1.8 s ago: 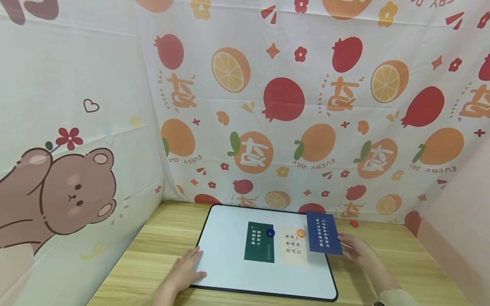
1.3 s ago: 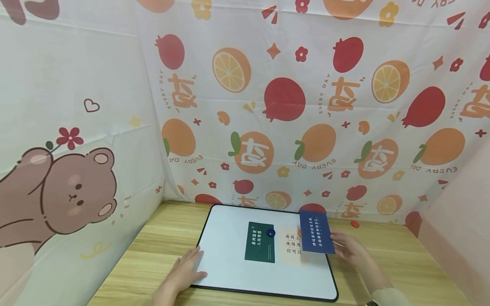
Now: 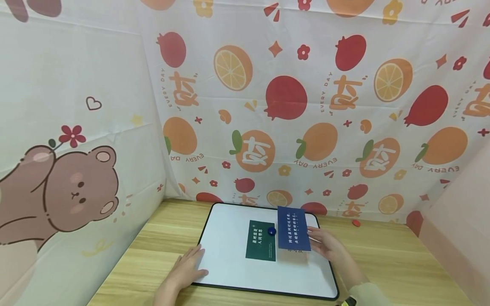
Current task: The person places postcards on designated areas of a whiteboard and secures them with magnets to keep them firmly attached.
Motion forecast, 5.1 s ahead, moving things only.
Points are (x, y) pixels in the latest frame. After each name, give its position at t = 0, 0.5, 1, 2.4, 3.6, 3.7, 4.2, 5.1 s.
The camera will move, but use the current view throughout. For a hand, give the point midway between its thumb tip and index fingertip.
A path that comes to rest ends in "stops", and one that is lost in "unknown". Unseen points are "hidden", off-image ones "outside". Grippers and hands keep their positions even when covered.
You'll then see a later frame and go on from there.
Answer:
dark blue postcard: (293, 229) (279, 229) (270, 229) (247, 229) (231, 236) stops
right hand: (296, 231) (282, 232) (273, 232) (249, 232) (232, 236) stops

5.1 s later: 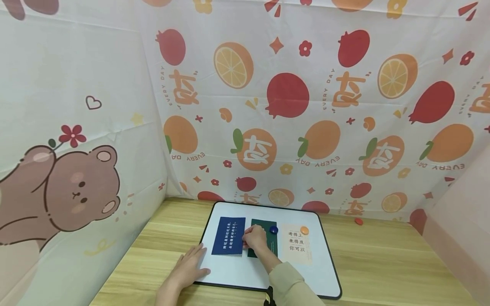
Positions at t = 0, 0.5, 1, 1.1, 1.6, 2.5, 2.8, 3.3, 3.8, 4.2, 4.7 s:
right hand: (231, 237) (230, 237) (230, 237) (231, 237) (237, 229) (281, 219) (300, 220) (323, 221) (343, 226) (348, 229) (344, 230)

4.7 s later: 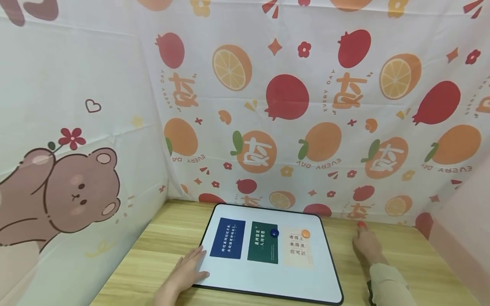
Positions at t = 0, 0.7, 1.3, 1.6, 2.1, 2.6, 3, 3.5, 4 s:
red round magnet: (361, 224) (359, 225) (359, 230) (360, 231) (360, 232) (358, 229) (357, 229) (354, 228) (350, 228)

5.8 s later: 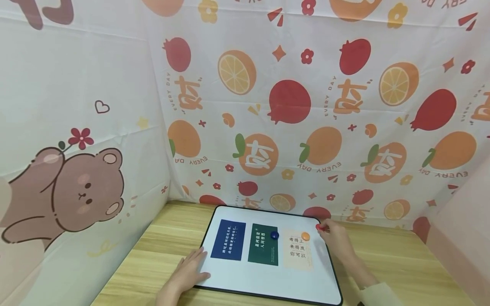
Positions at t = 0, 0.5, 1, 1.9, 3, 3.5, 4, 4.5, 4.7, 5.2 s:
red round magnet: (321, 227) (314, 226) (307, 226) (292, 229) (274, 233) (265, 234) (254, 237) (246, 241) (243, 244) (239, 248)
right hand: (307, 231) (299, 231) (293, 231) (278, 235) (258, 237) (249, 238) (238, 240) (230, 245) (227, 247) (223, 252)

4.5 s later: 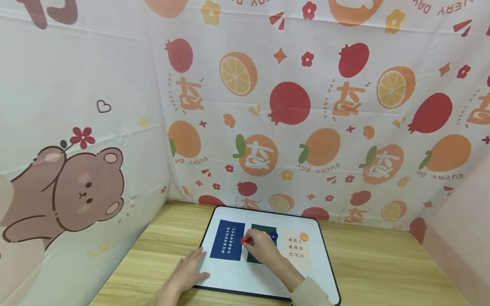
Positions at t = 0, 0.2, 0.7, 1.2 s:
red round magnet: (246, 241) (243, 243) (238, 247) (238, 251)
right hand: (230, 245) (227, 247) (223, 252) (223, 255)

